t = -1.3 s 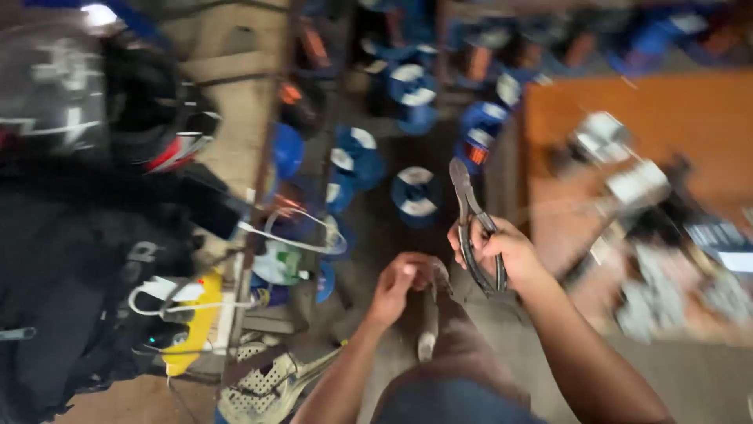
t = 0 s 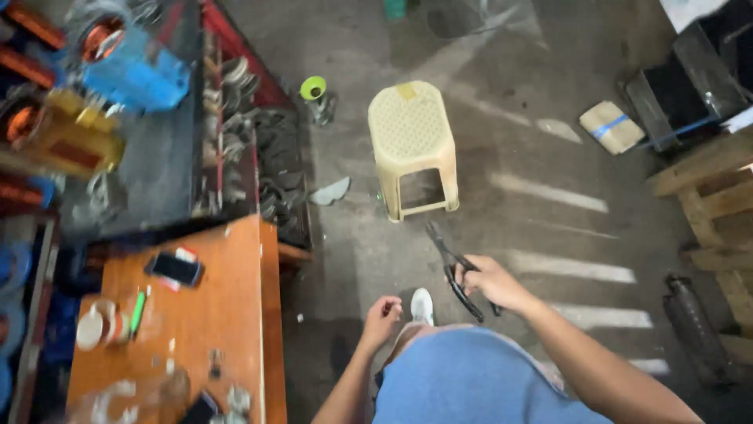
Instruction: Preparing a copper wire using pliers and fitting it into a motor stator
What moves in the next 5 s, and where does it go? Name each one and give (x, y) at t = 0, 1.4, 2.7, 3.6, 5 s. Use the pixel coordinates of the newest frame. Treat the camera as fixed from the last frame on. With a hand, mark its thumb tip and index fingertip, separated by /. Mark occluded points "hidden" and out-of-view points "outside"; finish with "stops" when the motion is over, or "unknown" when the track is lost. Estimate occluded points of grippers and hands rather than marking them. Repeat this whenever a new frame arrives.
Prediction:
black-handled cutting pliers: (454, 264) outside outside outside outside
left hand: (398, 306)/(401, 302) (385, 10)/(387, 10) outside outside outside
right hand: (469, 285)/(461, 282) outside outside outside outside

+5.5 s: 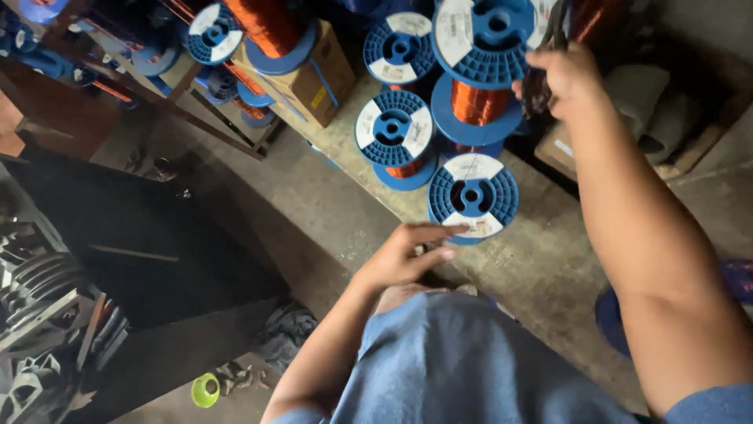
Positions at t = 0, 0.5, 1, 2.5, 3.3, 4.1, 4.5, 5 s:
black-handled cutting pliers: (546, 59) (543, 48) (479, 167) (185, 317) (137, 399) outside outside outside
length of copper wire: hidden (201, 258) (188, 246) (32, 283) outside outside outside outside
left hand: (453, 254)/(468, 227) (151, 295)/(166, 290) (157, 273)/(174, 277) (65, 288)/(56, 287) outside outside outside outside
right hand: (525, 53)/(534, 53) (530, 47)/(535, 35) (474, 177)/(474, 173) (180, 319)/(184, 321) (139, 400)/(147, 399) outside outside outside

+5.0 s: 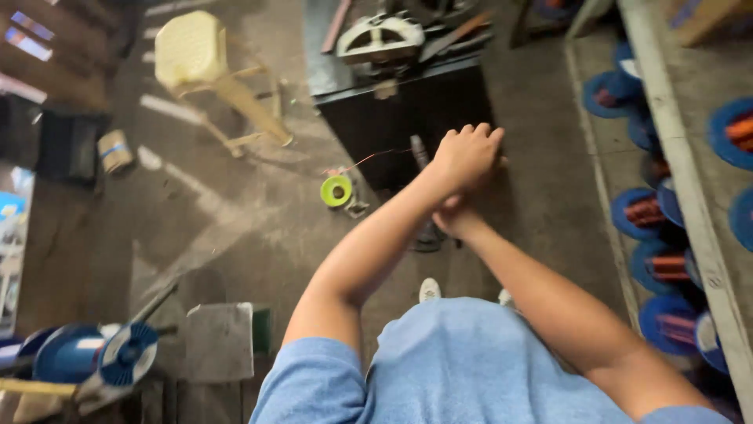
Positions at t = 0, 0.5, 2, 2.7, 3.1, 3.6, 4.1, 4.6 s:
black-handled cutting pliers: (422, 159) (458, 232) (460, 212) (461, 208) (462, 232) (565, 227) (654, 205) (705, 194)
length of copper wire: (382, 153) (382, 184) (472, 158) (478, 159) (494, 144) (477, 161) (476, 160) (498, 158)
left hand: (504, 161)/(495, 141) (502, 130)/(505, 132) (463, 165)/(465, 170) (470, 166)/(469, 174) (480, 150)/(485, 161) (450, 164)/(451, 173) (441, 161)/(442, 168) (442, 161)/(445, 168)
right hand: (431, 205)/(430, 202) (436, 215)/(440, 223) (451, 217)/(454, 227) (465, 221)/(475, 232) (458, 246)/(465, 255) (561, 237)/(554, 241) (645, 207)/(644, 214) (698, 194)/(685, 195)

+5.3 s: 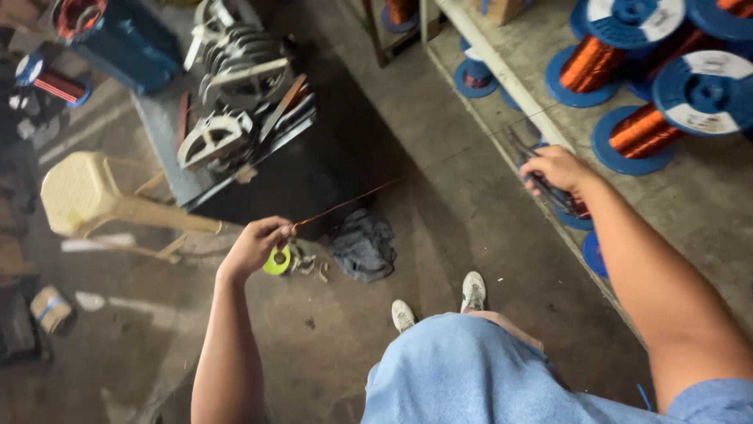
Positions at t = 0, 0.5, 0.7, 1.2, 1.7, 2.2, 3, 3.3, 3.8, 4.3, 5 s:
black-handled cutting pliers: (538, 172) (540, 176) (538, 175) (547, 193) (341, 217) (198, 195) hidden hidden hidden hidden hidden
length of copper wire: (351, 200) (364, 192) (361, 192) (283, 251) (193, 318) (60, 284) outside outside outside outside outside
left hand: (292, 230)/(296, 235) (286, 221)/(290, 229) (288, 219)/(295, 223) (268, 235)/(272, 238) (181, 338)/(189, 335) (67, 411)/(80, 405) outside outside outside outside outside
right hand: (522, 169)/(520, 173) (529, 174)/(526, 186) (522, 174)/(522, 184) (529, 182)/(531, 189) (334, 228)/(337, 229) (204, 211)/(207, 201) outside outside outside outside outside

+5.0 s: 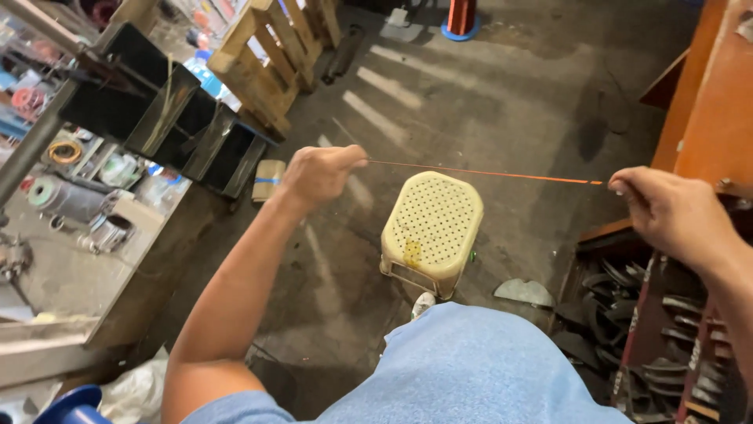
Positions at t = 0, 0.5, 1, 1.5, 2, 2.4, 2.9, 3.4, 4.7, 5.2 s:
length of copper wire: (488, 173) (516, 168) (470, 136) (501, 120) (559, 150) (541, 162) (541, 172) (608, 192) (637, 260) (644, 246)
left hand: (359, 163)/(355, 163) (350, 148)/(352, 157) (350, 145)/(352, 156) (503, 189)/(508, 188) (522, 199)/(528, 197) (516, 209)/(523, 213) (525, 217)/(529, 218) (535, 233)/(544, 225) (541, 266)/(541, 283) (547, 275)/(550, 290)
right hand: (620, 189)/(617, 182) (680, 189)/(678, 187) (708, 182)/(712, 196) (536, 192)/(529, 195) (526, 205)/(523, 205) (524, 212)/(521, 214) (528, 221)/(528, 221) (544, 228)/(547, 230) (717, 240)/(703, 245) outside

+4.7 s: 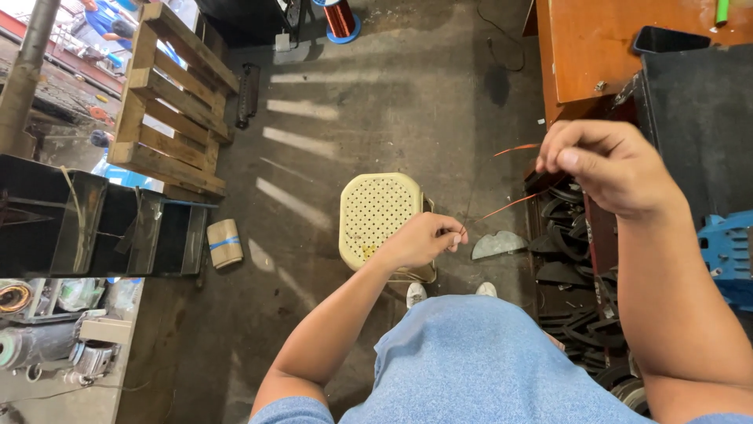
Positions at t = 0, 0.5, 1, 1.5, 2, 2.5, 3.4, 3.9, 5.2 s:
length of copper wire: (518, 198) (517, 184) (516, 184) (506, 174) (520, 162) (508, 168) (520, 180) (533, 182) (529, 195)
left hand: (454, 233)/(461, 248) (461, 239)/(468, 252) (463, 241)/(471, 253) (494, 197)/(503, 175) (500, 177)/(521, 177) (490, 177)/(494, 181) (496, 192)/(501, 190) (516, 195)/(527, 194) (496, 200)/(509, 207)
right hand: (559, 159)/(552, 167) (595, 94)/(577, 100) (590, 98)/(590, 98) (555, 123)/(552, 123) (568, 129)/(558, 130) (558, 148)/(559, 145) (555, 167)/(558, 165) (560, 144)/(568, 155) (553, 194)/(547, 175)

